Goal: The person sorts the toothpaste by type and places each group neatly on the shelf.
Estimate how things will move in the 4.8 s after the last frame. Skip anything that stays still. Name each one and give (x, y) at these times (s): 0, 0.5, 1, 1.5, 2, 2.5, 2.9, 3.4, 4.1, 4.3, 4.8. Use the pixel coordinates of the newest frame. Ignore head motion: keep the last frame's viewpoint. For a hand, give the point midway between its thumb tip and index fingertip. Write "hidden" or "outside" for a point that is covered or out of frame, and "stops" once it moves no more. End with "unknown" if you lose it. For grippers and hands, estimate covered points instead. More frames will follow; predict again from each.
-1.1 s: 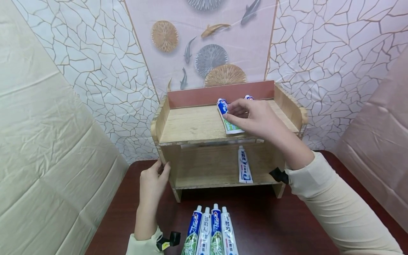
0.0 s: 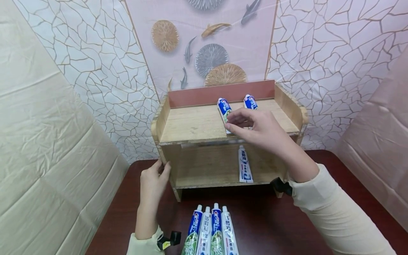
right hand: (230, 125) (232, 137) (230, 147) (229, 160) (228, 175) (228, 183) (226, 192) (231, 210) (232, 224) (232, 227) (232, 228)

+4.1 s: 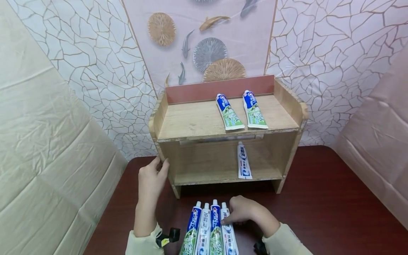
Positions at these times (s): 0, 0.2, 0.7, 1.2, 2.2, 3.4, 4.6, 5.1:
white toothpaste tube: (228, 229) (228, 229) (229, 229) (231, 228) (231, 222) (228, 213) (227, 208) (227, 205)
right hand: (231, 221) (231, 224) (231, 225) (233, 223) (234, 218) (231, 210) (231, 204) (231, 202)

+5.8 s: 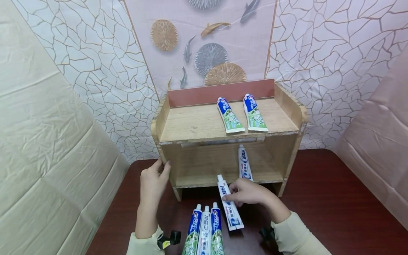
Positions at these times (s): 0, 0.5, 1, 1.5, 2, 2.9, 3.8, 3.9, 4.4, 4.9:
white toothpaste tube: (228, 202) (228, 198) (228, 195) (228, 190) (228, 185) (226, 171) (226, 165) (226, 165) (227, 161) (227, 159)
right hand: (231, 199) (232, 196) (232, 192) (231, 188) (231, 182) (229, 169) (229, 163) (229, 162) (230, 158) (230, 155)

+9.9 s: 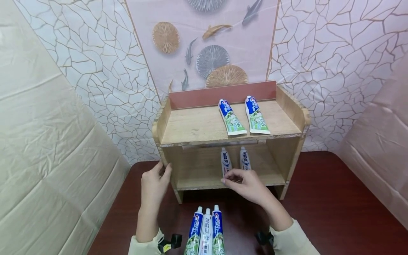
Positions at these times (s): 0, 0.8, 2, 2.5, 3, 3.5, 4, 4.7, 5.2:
right hand: (226, 180) (233, 222) (225, 229) (223, 228) (224, 229) (227, 229) stops

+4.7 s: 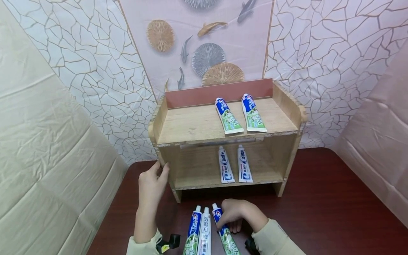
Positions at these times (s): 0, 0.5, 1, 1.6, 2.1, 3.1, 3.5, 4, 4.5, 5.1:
blue and green toothpaste tube: (224, 231) (224, 231) (223, 231) (223, 231) (224, 226) (222, 217) (220, 216) stops

